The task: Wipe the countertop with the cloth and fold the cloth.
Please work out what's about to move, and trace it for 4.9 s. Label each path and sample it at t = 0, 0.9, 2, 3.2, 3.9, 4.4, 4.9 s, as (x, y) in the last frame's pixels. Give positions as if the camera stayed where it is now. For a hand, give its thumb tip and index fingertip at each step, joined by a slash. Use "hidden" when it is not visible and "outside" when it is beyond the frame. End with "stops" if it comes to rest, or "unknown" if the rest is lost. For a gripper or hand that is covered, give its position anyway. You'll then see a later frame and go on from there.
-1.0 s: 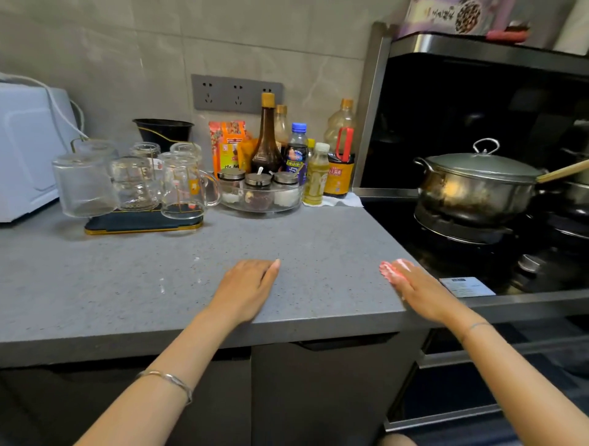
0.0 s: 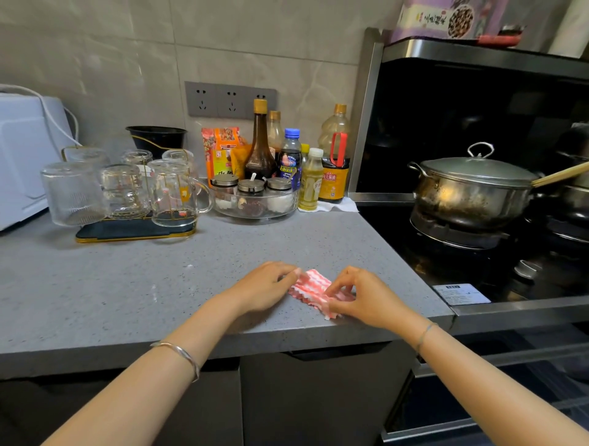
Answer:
pink and white striped cloth: (318, 292) (320, 285) (298, 196) (291, 282) (290, 277) (294, 281) (293, 284)
left hand: (299, 271)/(303, 281) (315, 266)/(309, 275) (281, 163)/(287, 168) (275, 259)/(270, 253) (275, 286)/(274, 282) (278, 263)/(274, 270) (291, 283)/(277, 269)
right hand: (320, 305)/(322, 299) (336, 259)/(339, 257) (316, 173)/(309, 175) (301, 262)/(309, 254) (307, 290)/(303, 288) (314, 273)/(315, 279) (298, 285)/(305, 278)

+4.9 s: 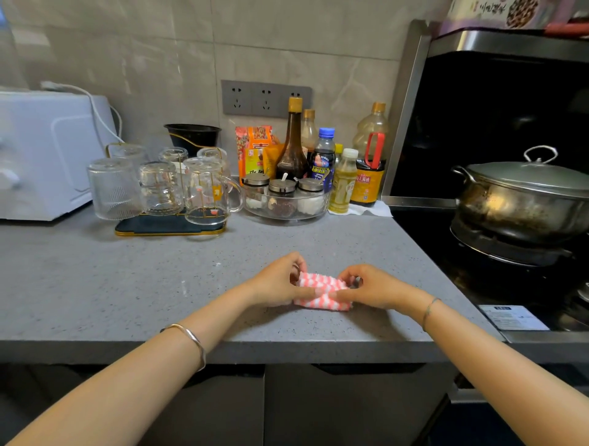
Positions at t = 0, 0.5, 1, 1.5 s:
pink and white striped cloth: (323, 292) (268, 247) (251, 228) (249, 228)
left hand: (321, 292)/(307, 275) (251, 238)/(249, 234) (247, 236)/(241, 220) (247, 238)/(239, 222)
right hand: (328, 293)/(335, 286) (283, 245)/(287, 235) (266, 220)/(265, 218) (260, 236)/(257, 225)

